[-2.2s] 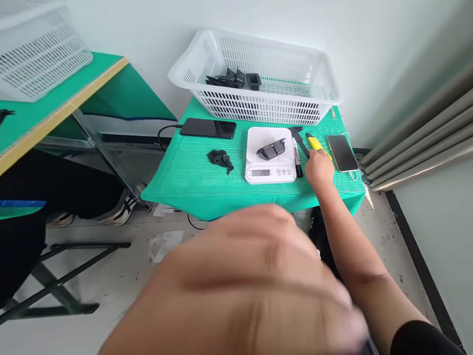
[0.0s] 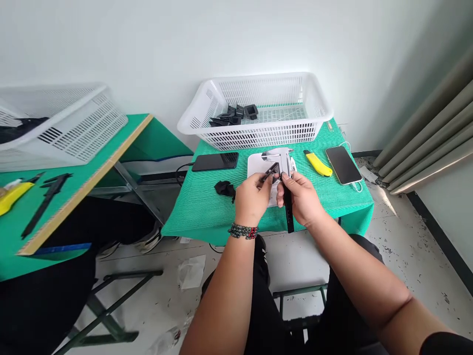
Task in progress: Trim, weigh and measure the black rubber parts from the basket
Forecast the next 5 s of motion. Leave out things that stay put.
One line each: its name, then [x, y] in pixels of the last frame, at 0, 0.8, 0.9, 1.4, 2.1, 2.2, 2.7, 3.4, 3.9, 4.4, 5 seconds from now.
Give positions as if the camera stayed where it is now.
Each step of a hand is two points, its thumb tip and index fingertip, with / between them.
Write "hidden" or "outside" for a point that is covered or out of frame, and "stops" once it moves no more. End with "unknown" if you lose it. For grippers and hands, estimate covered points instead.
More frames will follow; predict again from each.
black rubber part: [269, 173] [252, 152] [254, 152] [259, 154] [265, 149] [265, 149] [264, 149] [266, 149] [260, 149] [255, 159] [254, 155]
black caliper: [286, 179] [252, 169] [246, 165] [255, 169] [263, 166] [263, 166] [264, 168] [262, 168] [258, 174] stops
left hand: [272, 175]/[272, 180] [251, 154]/[250, 155] unknown
right hand: [279, 172]/[280, 180] [247, 160]/[246, 181] [243, 160]/[242, 181] [251, 160]/[255, 180] [260, 155]/[262, 178] [260, 155]/[262, 178] [263, 157]/[263, 179] [261, 156]/[261, 178] [255, 161]/[256, 184] [255, 163]/[253, 177] [259, 161]/[261, 188]

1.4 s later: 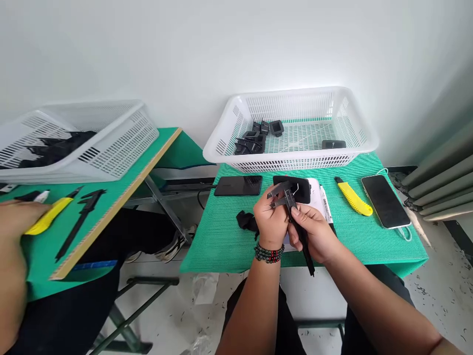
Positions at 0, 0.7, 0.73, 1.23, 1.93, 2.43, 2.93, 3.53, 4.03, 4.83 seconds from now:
black rubber part: [294, 188] [301, 182] [301, 182] [301, 183] [303, 184] [297, 185] [288, 192] [291, 193] [287, 188] [277, 206]
black caliper: [294, 214] [304, 212] [304, 212] [305, 214] [302, 213] [298, 222] [299, 222] [300, 221] [297, 222] [285, 231]
left hand: [284, 194]/[288, 200] [293, 191]/[297, 189] [294, 191]/[297, 187] [293, 189]/[298, 186] [297, 190]/[294, 186] [292, 189]/[292, 194] [281, 190]/[281, 186] [268, 188]/[283, 185] [267, 184]/[277, 173] [254, 181]/[277, 187]
right hand: [291, 207]/[290, 223] [303, 202]/[299, 222] [303, 202]/[299, 222] [306, 203]/[300, 223] [303, 202]/[298, 222] [297, 209]/[292, 230] [298, 214]/[291, 224] [301, 210]/[299, 236] [294, 216]/[293, 233] [284, 229]/[283, 248]

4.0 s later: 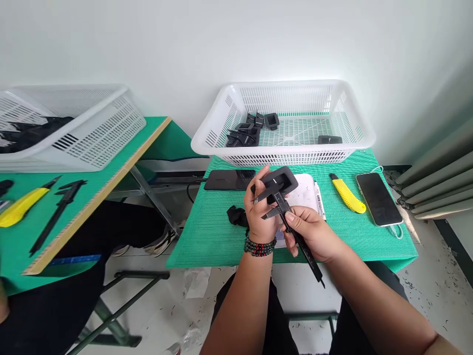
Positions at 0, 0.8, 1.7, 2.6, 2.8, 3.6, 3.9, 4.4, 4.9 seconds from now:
black rubber part: [279, 183] [268, 202] [268, 197] [269, 195] [268, 195] [267, 196] [266, 197] [261, 195] [270, 205]
black caliper: [288, 219] [276, 228] [277, 229] [279, 231] [276, 229] [274, 227] [274, 229] [274, 239] [308, 234]
left hand: [258, 179]/[270, 168] [243, 175]/[269, 183] [217, 174]/[271, 181] [229, 169]/[272, 178] [230, 168]/[272, 177] [233, 168]/[268, 179] [231, 167]/[267, 179] [226, 176]/[255, 181] [253, 210]/[259, 196]
right hand: [285, 213]/[284, 230] [274, 227]/[273, 245] [275, 226]/[269, 237] [276, 223]/[271, 240] [274, 227]/[273, 241] [273, 223]/[275, 241] [273, 225]/[275, 243] [275, 245]/[273, 255] [300, 242]/[303, 238]

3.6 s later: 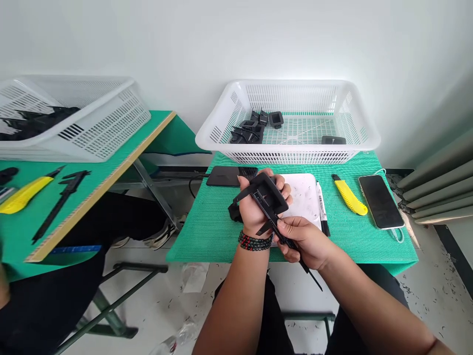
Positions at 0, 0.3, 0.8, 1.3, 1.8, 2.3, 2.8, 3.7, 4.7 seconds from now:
black rubber part: [269, 194] [268, 195] [263, 193] [273, 203] [301, 239] [292, 242] [287, 252] [286, 247] [289, 249]
black caliper: [276, 226] [275, 227] [275, 238] [309, 233] [317, 258] [322, 242] [323, 245] [332, 262] [317, 255]
left hand: [237, 164]/[271, 177] [235, 164]/[270, 177] [230, 172]/[258, 178] [256, 208]/[262, 194] [289, 260]/[285, 225] [286, 257]/[279, 230] [285, 267]/[274, 233] [279, 259]/[281, 221] [281, 263]/[284, 226]
right hand: [275, 221]/[276, 240] [275, 223]/[275, 242] [277, 243]/[273, 253] [301, 242]/[304, 237] [311, 247]/[307, 257] [326, 221]/[312, 244] [325, 226]/[314, 243] [321, 249]/[323, 249] [303, 252]/[304, 261]

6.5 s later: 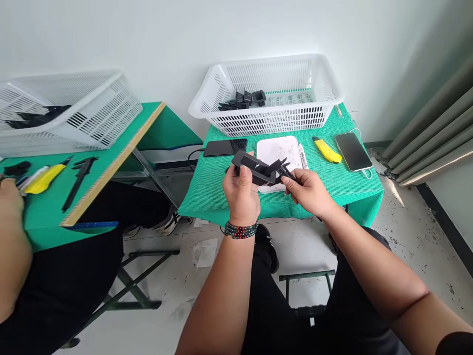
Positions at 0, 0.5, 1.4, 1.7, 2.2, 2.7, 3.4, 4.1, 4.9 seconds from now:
left hand: [244, 167]/[254, 155] [247, 164]/[258, 157] [250, 163]/[260, 157] [249, 162]/[260, 156] [252, 162]/[261, 156] [252, 165]/[261, 157] [244, 167]/[248, 155] stops

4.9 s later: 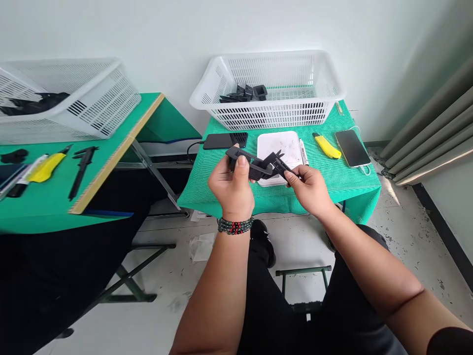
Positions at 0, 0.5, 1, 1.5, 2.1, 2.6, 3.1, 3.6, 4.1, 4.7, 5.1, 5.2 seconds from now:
black rubber part: [249, 164] [246, 163] [248, 161] [254, 159] [253, 160] [254, 163] [272, 167] [287, 165] [297, 161] [302, 164] stops
black caliper: [285, 169] [295, 160] [314, 150] [321, 131] [314, 143] stops
black cloth scrap: [231, 160] [231, 160] [231, 160] [231, 160] [231, 160] [231, 160] [231, 160] [236, 167] [234, 159] [295, 178] [298, 182] [297, 183]
left hand: [242, 157]/[245, 147] [238, 156]/[240, 145] [240, 153]/[243, 144] [246, 151]/[250, 144] [243, 153]/[248, 144] [241, 154]/[252, 150] [273, 162]/[276, 153] [238, 160]/[233, 153] [229, 153]/[228, 153] [294, 170]/[287, 168] [298, 170]/[293, 176] [293, 169]/[290, 178]
right hand: [283, 171]/[290, 184] [290, 165]/[298, 176] [308, 149]/[309, 153] [314, 150]/[313, 146] [311, 156]/[312, 148] [303, 154]/[305, 147] [275, 172]/[269, 166] [290, 157]/[293, 173] [304, 151]/[303, 160] [306, 154]/[304, 159] stops

